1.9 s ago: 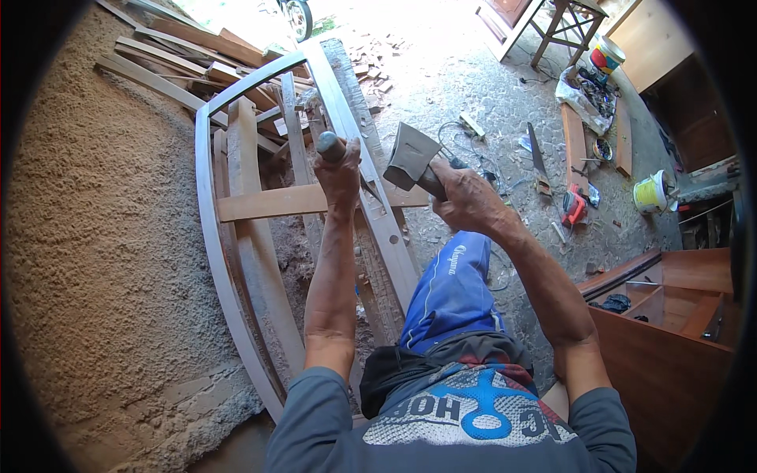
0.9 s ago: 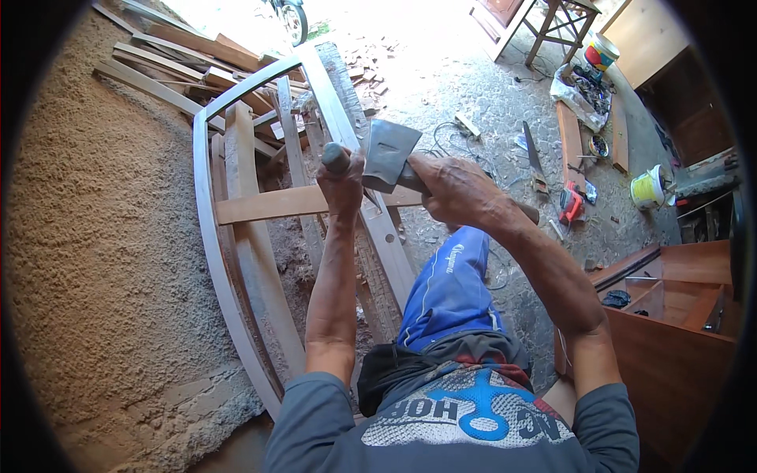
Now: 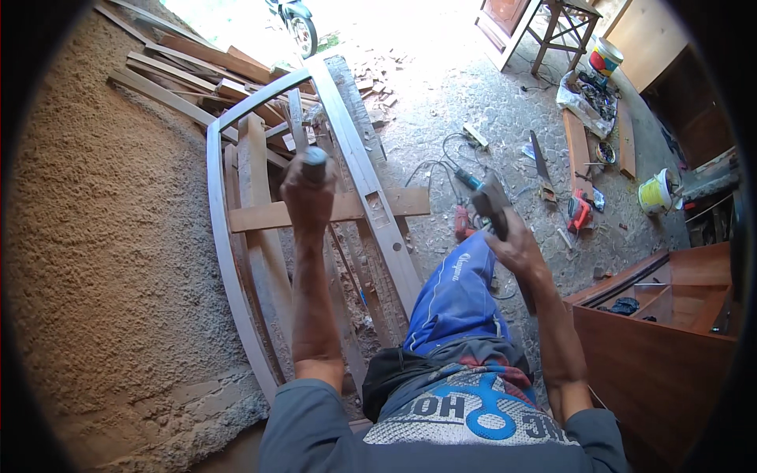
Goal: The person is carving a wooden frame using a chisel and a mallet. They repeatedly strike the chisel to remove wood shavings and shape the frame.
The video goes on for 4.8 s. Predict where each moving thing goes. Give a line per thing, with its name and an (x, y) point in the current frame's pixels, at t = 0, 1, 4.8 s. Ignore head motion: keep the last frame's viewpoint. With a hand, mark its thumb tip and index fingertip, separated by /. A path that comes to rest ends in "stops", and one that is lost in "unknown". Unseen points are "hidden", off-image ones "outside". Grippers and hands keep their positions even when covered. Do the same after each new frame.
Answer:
hatchet with wooden handle: (498, 218) (509, 284) (414, 156)
chisel with wooden handle: (315, 175) (368, 256) (330, 206)
left hand: (329, 166)/(322, 163) (383, 264)/(369, 254) (332, 188)/(326, 193)
right hand: (488, 236)/(498, 216) (497, 307)/(502, 292) (417, 182)/(419, 164)

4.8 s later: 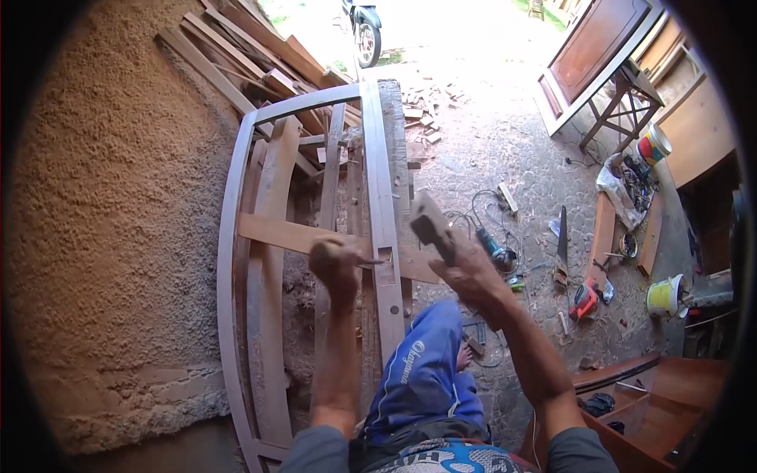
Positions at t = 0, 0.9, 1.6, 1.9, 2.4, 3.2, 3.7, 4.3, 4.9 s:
hatchet with wooden handle: (442, 240) (404, 177) stops
chisel with wooden handle: (343, 259) (352, 335) (401, 341) (403, 330) (397, 330) (396, 307) (394, 304) (435, 245) (391, 331)
left hand: (350, 241)/(342, 245) (390, 316)/(382, 280) (428, 364)/(427, 339) (392, 364)/(382, 336) (393, 343)/(379, 324) (399, 335)/(395, 314) (399, 322)/(395, 304) (419, 302)/(409, 267) (394, 345)/(390, 328)
right hand: (438, 260)/(446, 240) (404, 189)/(411, 184) (396, 320)/(384, 313) (397, 323)/(402, 303) (389, 310)/(400, 292) (390, 299)/(400, 283) (390, 290)/(399, 273) (423, 242)/(435, 215) (386, 313)/(395, 291)

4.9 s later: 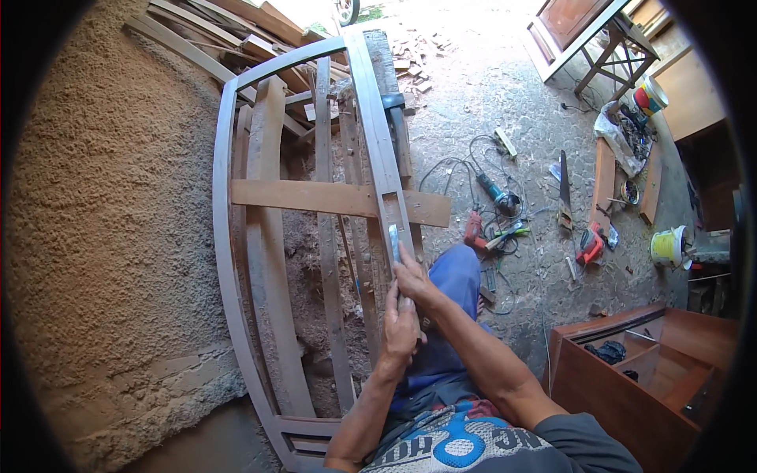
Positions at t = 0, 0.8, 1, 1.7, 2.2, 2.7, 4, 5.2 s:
chisel with wooden handle: (403, 281) (397, 252) (400, 277) (399, 256) (396, 261) (397, 257) (464, 220) hidden
left hand: (409, 295)/(402, 277) (406, 274)/(398, 256) (409, 292)/(403, 276) (404, 276)/(397, 260) (402, 276)/(396, 257) (403, 267)/(396, 248) (395, 266)/(382, 251) (402, 255)/(374, 238)
right hand: (395, 263)/(402, 239) (388, 241)/(394, 221) (391, 258)/(398, 237) (390, 243)/(398, 221) (386, 245)/(394, 225) (387, 237)/(396, 217) (455, 188)/(456, 172) (534, 321)/(534, 324)

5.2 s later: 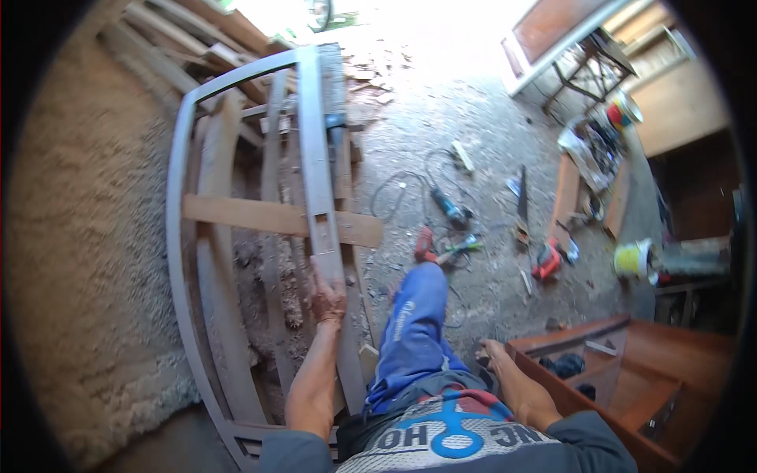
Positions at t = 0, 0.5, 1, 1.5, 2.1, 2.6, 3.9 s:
hatchet with wooden handle: (337, 140) (337, 140) (337, 140) (337, 140) (337, 140) (337, 140) (444, 181)
chisel with wooden handle: hidden (422, 194) (334, 117) (341, 118) (336, 114) (327, 244) (344, 268)
left hand: (335, 276)/(309, 259) (338, 281)/(310, 266) (345, 285)/(316, 271) (343, 283)/(315, 270) (342, 281)/(314, 269) (321, 256)/(300, 240) (335, 270)/(310, 258)
right hand: (478, 338)/(479, 341) (416, 208)/(419, 211) (325, 115)/(339, 116) (335, 123)/(342, 122) (328, 112)/(330, 116) (337, 244)/(325, 239) (452, 219)/(445, 204)

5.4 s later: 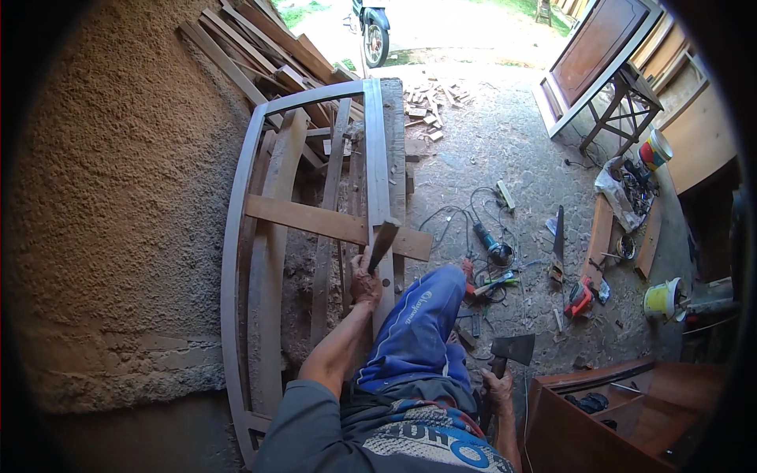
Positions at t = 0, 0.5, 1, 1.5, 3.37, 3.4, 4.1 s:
hatchet with wooden handle: (503, 362) (507, 354) (496, 349) (492, 349) (425, 195) (423, 195) (397, 166)
chisel with wooden handle: (378, 252) (341, 180) (378, 170) (386, 166) (367, 175) (365, 175) (390, 180)
left hand: (374, 263)/(364, 249) (354, 164)/(348, 162) (400, 163)/(392, 160) (408, 161)/(398, 154) (386, 162)/(378, 158) (386, 163)/(378, 159) (408, 180)/(401, 171)
right hand: (483, 371)/(488, 365) (491, 363)/(496, 357) (480, 361)/(486, 354) (477, 362)/(484, 355) (418, 230)/(431, 199) (416, 227)/(429, 197) (406, 197)/(414, 159)

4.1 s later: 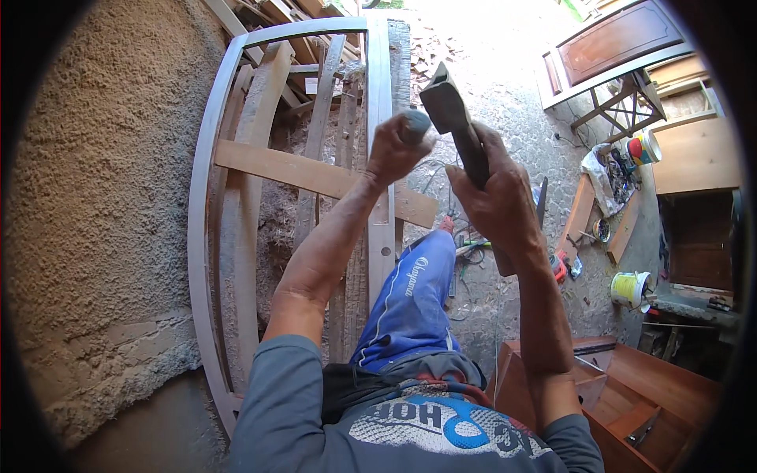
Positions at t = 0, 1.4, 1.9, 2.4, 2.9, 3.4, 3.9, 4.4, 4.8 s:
hatchet with wooden handle: (464, 136) (418, 139) (423, 153) (495, 257) (493, 273) (491, 273) (468, 192) (445, 121) (414, 142)
chisel with wooden handle: (409, 137) hidden hidden (363, 125) (355, 137) (358, 135) (380, 149) (372, 148) (366, 147)
left hand: (433, 141)/(424, 128) (419, 139)/(416, 125) (425, 168)/(418, 159) (393, 116)/(380, 117) (372, 118)/(365, 122) (376, 116)/(369, 119) (404, 157)/(392, 147) (407, 151)/(403, 140) (402, 156)/(398, 142)
right hand: (454, 172)/(469, 126) (443, 167)/(442, 151) (450, 185)/(447, 165) (477, 274)/(489, 245) (478, 291)/(489, 264) (475, 288)/(486, 261) (465, 223)/(478, 184) (457, 170)/(472, 146) (442, 182)/(442, 162)

